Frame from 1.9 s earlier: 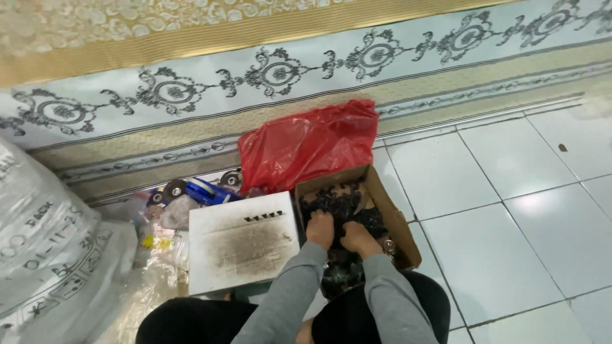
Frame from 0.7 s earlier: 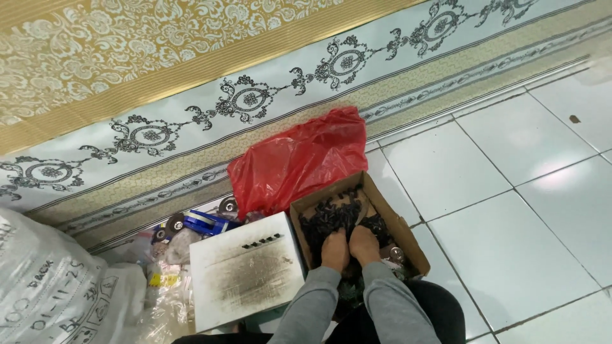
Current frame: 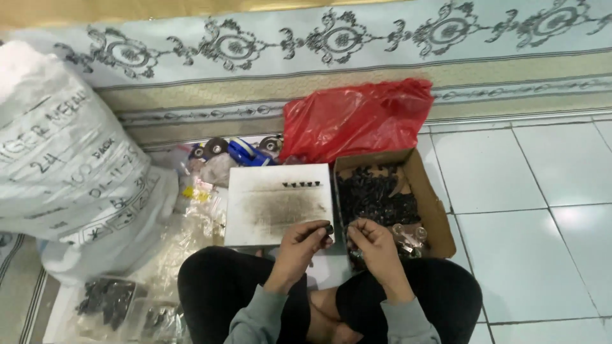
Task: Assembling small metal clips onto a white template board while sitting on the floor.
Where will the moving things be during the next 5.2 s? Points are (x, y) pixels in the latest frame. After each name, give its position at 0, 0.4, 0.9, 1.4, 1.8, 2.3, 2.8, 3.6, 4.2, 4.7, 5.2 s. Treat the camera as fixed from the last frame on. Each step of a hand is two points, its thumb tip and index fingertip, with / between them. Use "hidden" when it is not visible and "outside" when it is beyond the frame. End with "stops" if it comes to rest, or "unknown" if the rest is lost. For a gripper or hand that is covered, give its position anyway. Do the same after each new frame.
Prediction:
small black clip: (350, 227) (300, 254) (289, 263) (276, 237) (274, 189) stops
bunch of small dark clip parts: (328, 230) (289, 260) (278, 271) (266, 248) (270, 249) (268, 250) (298, 242) hidden hidden hidden (292, 245)
left hand: (325, 230)/(330, 222) (286, 263)/(292, 250) (279, 271)/(283, 261) (269, 247)/(270, 237) (276, 246)/(280, 236) (276, 246)/(280, 237) (302, 243)/(306, 234) (373, 202)/(375, 206) (381, 205)/(383, 202) (378, 209)/(379, 214) (288, 246)/(293, 236)
right hand: (350, 226)/(349, 238) (302, 255)/(301, 259) (287, 269)/(287, 274) (272, 242)/(275, 237) (270, 193)/(270, 190) (271, 189)/(270, 185) (331, 201)/(334, 193) (387, 213)/(385, 207) (386, 211)/(385, 210) (390, 212)/(389, 210) (334, 241)/(330, 241)

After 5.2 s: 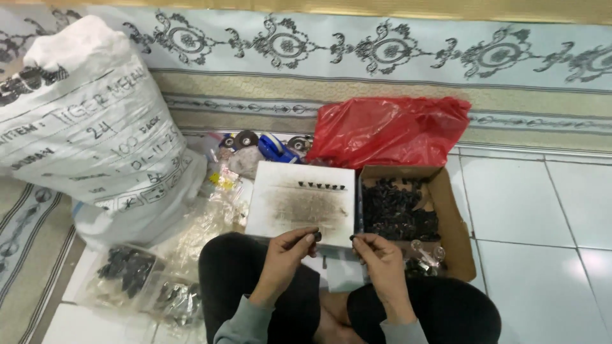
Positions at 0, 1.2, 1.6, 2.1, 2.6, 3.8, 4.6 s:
small black clip: (352, 237) (302, 247) (293, 204) (294, 183) (298, 185) stops
bunch of small dark clip parts: (317, 236) (291, 254) (278, 237) (281, 237) (282, 237) hidden hidden
left hand: (314, 237)/(319, 228) (292, 252)/(296, 244) (287, 232)/(286, 220) (289, 233)/(294, 224) (291, 233)/(295, 226) (391, 204)/(390, 208) (409, 215)/(406, 215)
right hand: (357, 239)/(352, 239) (302, 253)/(300, 249) (292, 207)/(291, 204) (291, 182)/(290, 180) (303, 181)/(303, 173) (410, 224)/(412, 227) (410, 221)/(408, 220)

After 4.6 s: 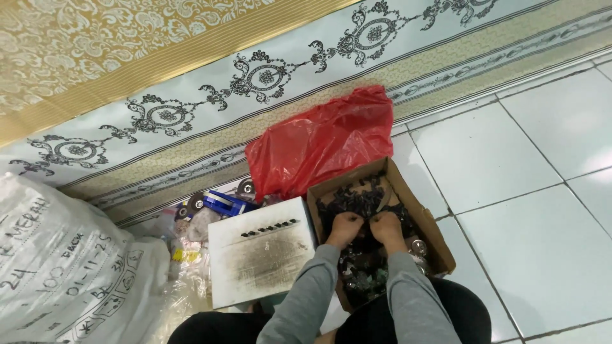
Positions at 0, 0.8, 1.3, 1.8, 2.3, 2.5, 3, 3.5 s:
small black clip: hidden hidden (356, 238) (260, 334) outside outside (224, 334) (229, 248)
bunch of small dark clip parts: hidden hidden (311, 260) (247, 342) hidden hidden hidden hidden
left hand: (365, 222)/(365, 221) (363, 235)/(365, 239) (314, 262)/(317, 254) outside/(249, 332) outside outside outside/(236, 331) (254, 328)/(260, 319)
right hand: (374, 223)/(375, 221) (381, 233)/(380, 238) (356, 241)/(358, 239) (263, 336)/(264, 336) outside outside (225, 335)/(227, 329) (228, 248)/(230, 244)

